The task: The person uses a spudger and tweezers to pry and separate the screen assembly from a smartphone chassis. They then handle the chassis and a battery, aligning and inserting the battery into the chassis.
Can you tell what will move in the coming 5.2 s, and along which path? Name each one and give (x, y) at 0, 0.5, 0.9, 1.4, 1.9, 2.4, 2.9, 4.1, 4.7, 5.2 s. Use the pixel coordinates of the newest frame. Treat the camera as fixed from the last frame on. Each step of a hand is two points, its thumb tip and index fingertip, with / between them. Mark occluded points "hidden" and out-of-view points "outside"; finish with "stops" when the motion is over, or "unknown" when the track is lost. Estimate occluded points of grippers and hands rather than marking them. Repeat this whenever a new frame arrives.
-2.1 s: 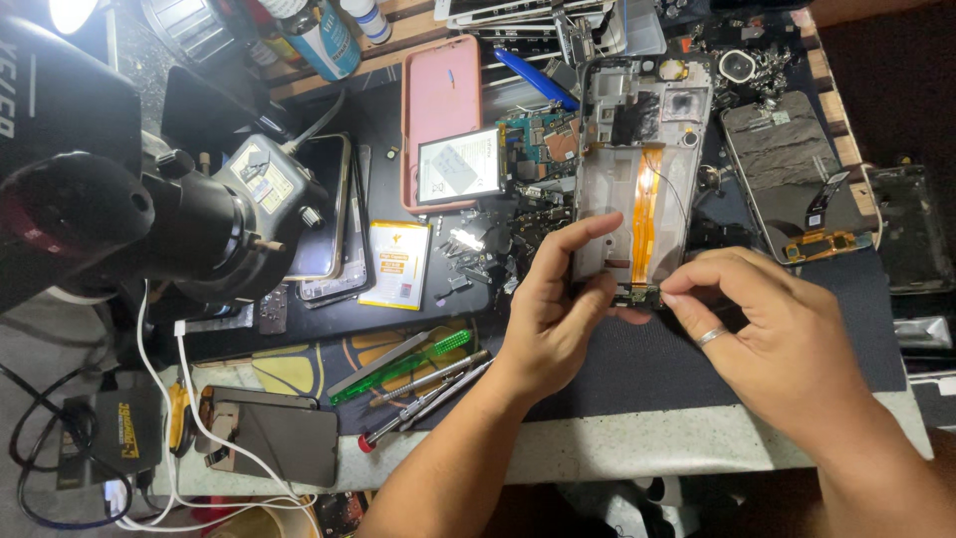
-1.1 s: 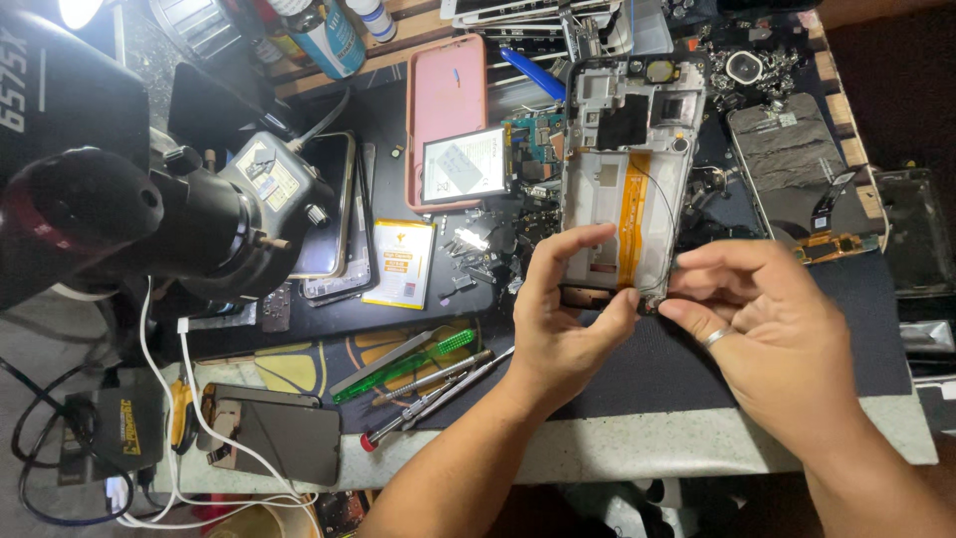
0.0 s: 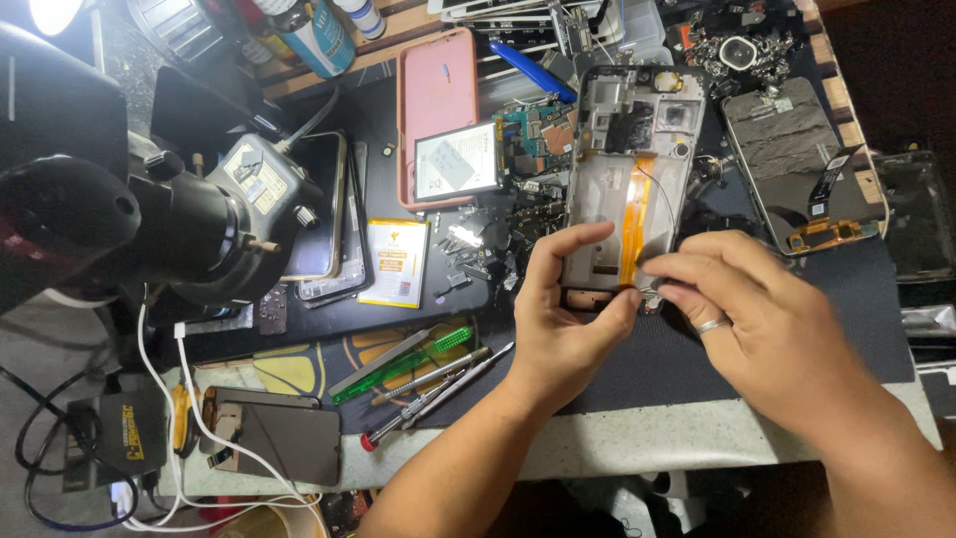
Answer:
smartphone chassis with orange flex cable: (632, 187) (633, 188) (612, 180) (599, 180) (606, 183) (610, 181) (613, 184) (605, 175) stops
left hand: (637, 298)/(605, 233) (638, 301)/(607, 238) (631, 294)/(590, 231) (624, 298)/(581, 246) (625, 295)/(586, 239) (634, 303)/(592, 237) (611, 305)/(591, 237) (631, 302)/(592, 248) (635, 305)/(588, 251) (622, 295)/(582, 254)
right hand: (669, 303)/(661, 273) (676, 290)/(675, 278) (671, 298)/(669, 283) (653, 304)/(665, 281) (656, 295)/(672, 269) (661, 293)/(681, 263) (674, 281)/(680, 249) (683, 278)/(694, 253) (676, 280)/(689, 261) (668, 289)/(680, 266)

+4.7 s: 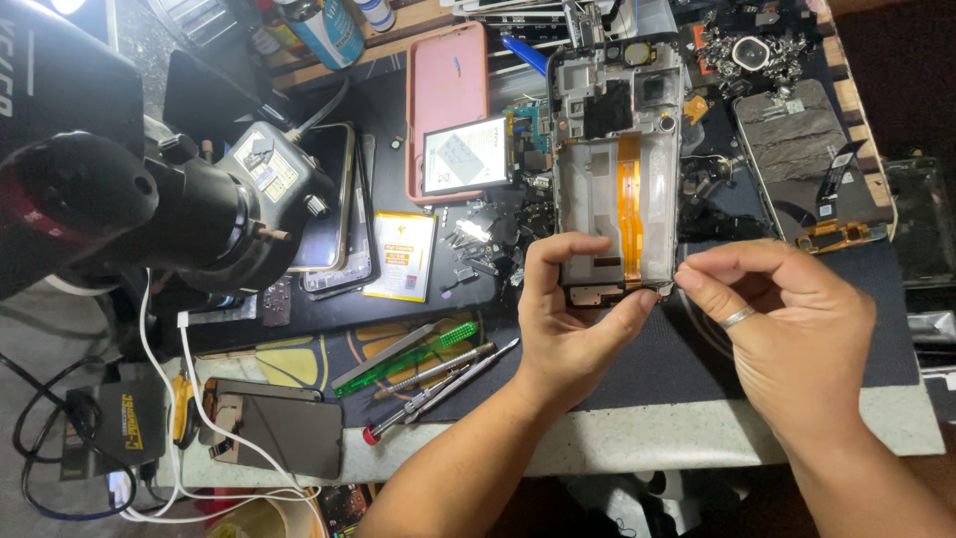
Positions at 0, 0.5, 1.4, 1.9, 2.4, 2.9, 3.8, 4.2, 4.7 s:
smartphone chassis with orange flex cable: (617, 170) (616, 173) (621, 173) (592, 186) (596, 186) (606, 185) (591, 183) (599, 184) (591, 184)
left hand: (647, 299)/(601, 244) (634, 289)/(594, 247) (625, 286)/(593, 248) (634, 280)/(615, 256) (641, 289)/(616, 250) (646, 297)/(624, 258) (641, 288)/(614, 249) stops
right hand: (688, 276)/(702, 256) (680, 284)/(693, 262) (671, 294)/(684, 267) (664, 297)/(680, 267) (670, 300)/(687, 263) (670, 299)/(685, 257) (686, 279)/(719, 255) (687, 275)/(718, 249) (675, 286)/(714, 253)

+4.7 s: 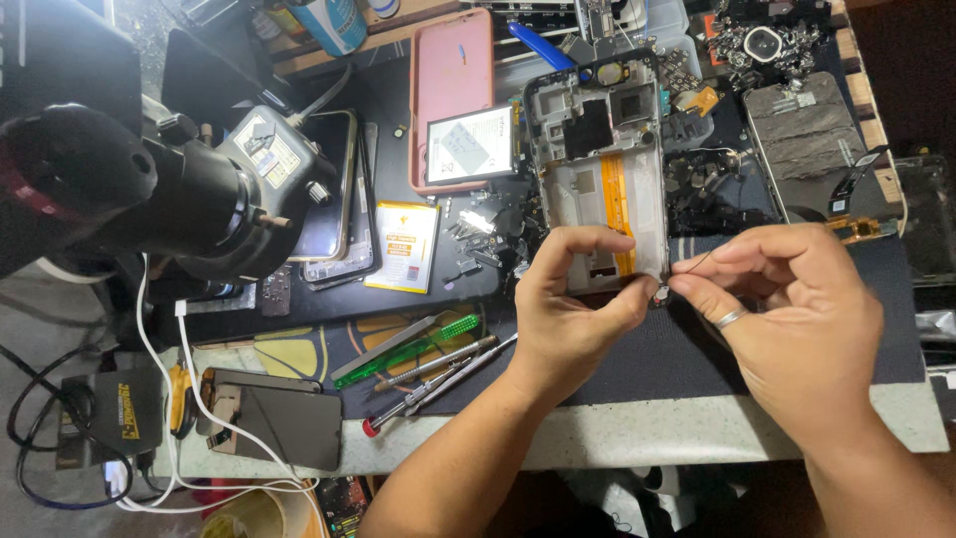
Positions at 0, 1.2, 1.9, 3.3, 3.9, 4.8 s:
smartphone chassis with orange flex cable: (600, 176) (608, 179) (608, 183) (617, 187) stops
right hand: (685, 281)/(726, 249) (683, 287)/(761, 225) (686, 281)/(758, 185) (685, 285)/(728, 206) stops

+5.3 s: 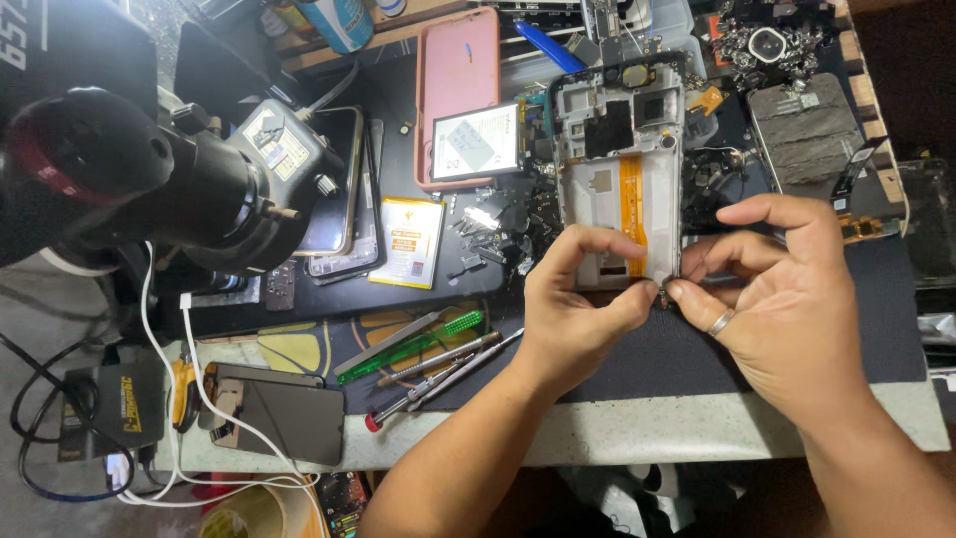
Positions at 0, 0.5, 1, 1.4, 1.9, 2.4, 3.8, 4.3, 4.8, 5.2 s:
smartphone chassis with orange flex cable: (620, 178) (623, 174) (618, 177) (605, 205) (620, 209) (624, 198) (749, 154) (721, 156) (695, 156) (704, 163)
left hand: (656, 289)/(634, 256) (648, 294)/(638, 251) (657, 287)/(632, 257) (685, 292)/(618, 271) (690, 299)/(631, 285) (664, 294)/(638, 281) (663, 281)/(657, 248) (647, 272)/(640, 253) stops
right hand: (678, 294)/(735, 212) (682, 288)/(741, 206) (676, 287)/(746, 204) (650, 320)/(751, 233) (643, 335)/(754, 255) (654, 325)/(767, 239) (691, 281)/(768, 204) (689, 282)/(745, 211) (689, 282)/(704, 251) (704, 266)/(713, 253)

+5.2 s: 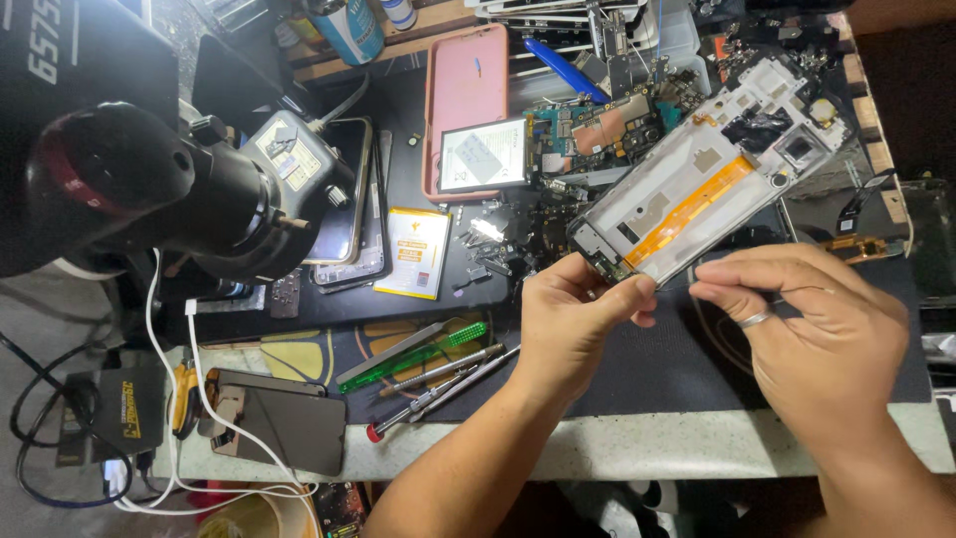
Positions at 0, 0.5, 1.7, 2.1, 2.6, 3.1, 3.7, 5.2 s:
smartphone chassis with orange flex cable: (710, 179) (733, 184) (742, 185) (742, 184) (738, 186) (738, 190) (739, 190) (757, 183)
left hand: (646, 282)/(641, 268) (657, 295)/(652, 274) (657, 302)/(655, 274) (657, 300)/(654, 276) (657, 300)/(656, 278) (660, 301)/(658, 276) stops
right hand: (709, 281)/(718, 268) (719, 267)/(727, 254) (699, 295)/(712, 265) (689, 309)/(697, 278) (706, 303)/(705, 288) (699, 300)/(704, 281) (699, 299)/(704, 282) (702, 294)/(737, 267)

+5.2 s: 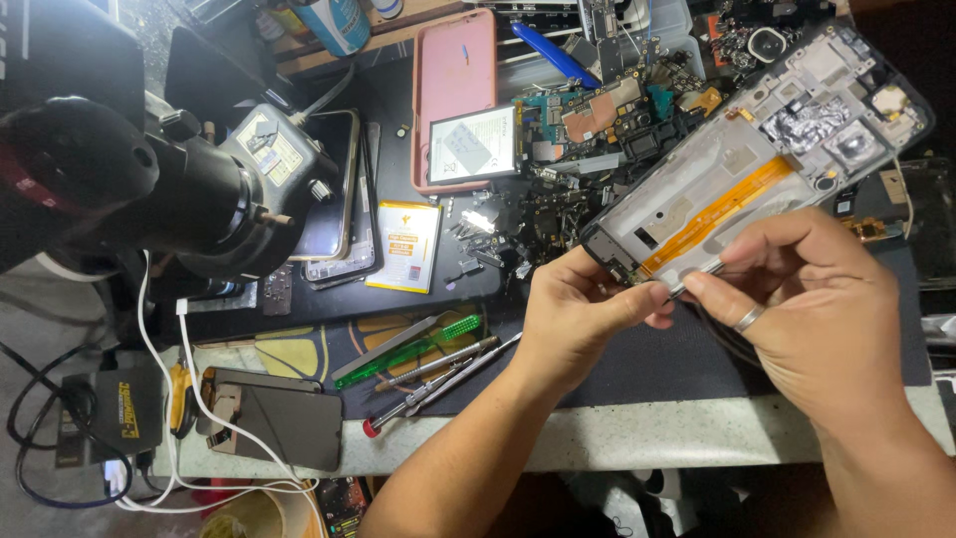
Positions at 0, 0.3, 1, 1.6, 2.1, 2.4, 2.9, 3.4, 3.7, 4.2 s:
smartphone chassis with orange flex cable: (754, 167) (753, 181) (735, 189) (740, 193) (730, 191) (730, 195) (735, 203) (743, 195) (731, 193) (729, 195)
left hand: (657, 290)/(656, 259) (658, 291)/(652, 250) (644, 290)/(634, 247) (642, 283)/(631, 240) (638, 283)/(625, 245) (636, 283)/(624, 247) (643, 286)/(626, 257) (639, 282)/(627, 235) (654, 285)/(630, 236) (654, 293)/(624, 244)
right hand: (699, 284)/(735, 255) (689, 285)/(724, 262) (701, 288)/(718, 256) (711, 273)/(710, 253) (708, 265)/(716, 253) (702, 269)/(715, 256) (703, 273)/(713, 255) (694, 274)/(738, 250) (694, 271)/(806, 230) (705, 269)/(874, 182)

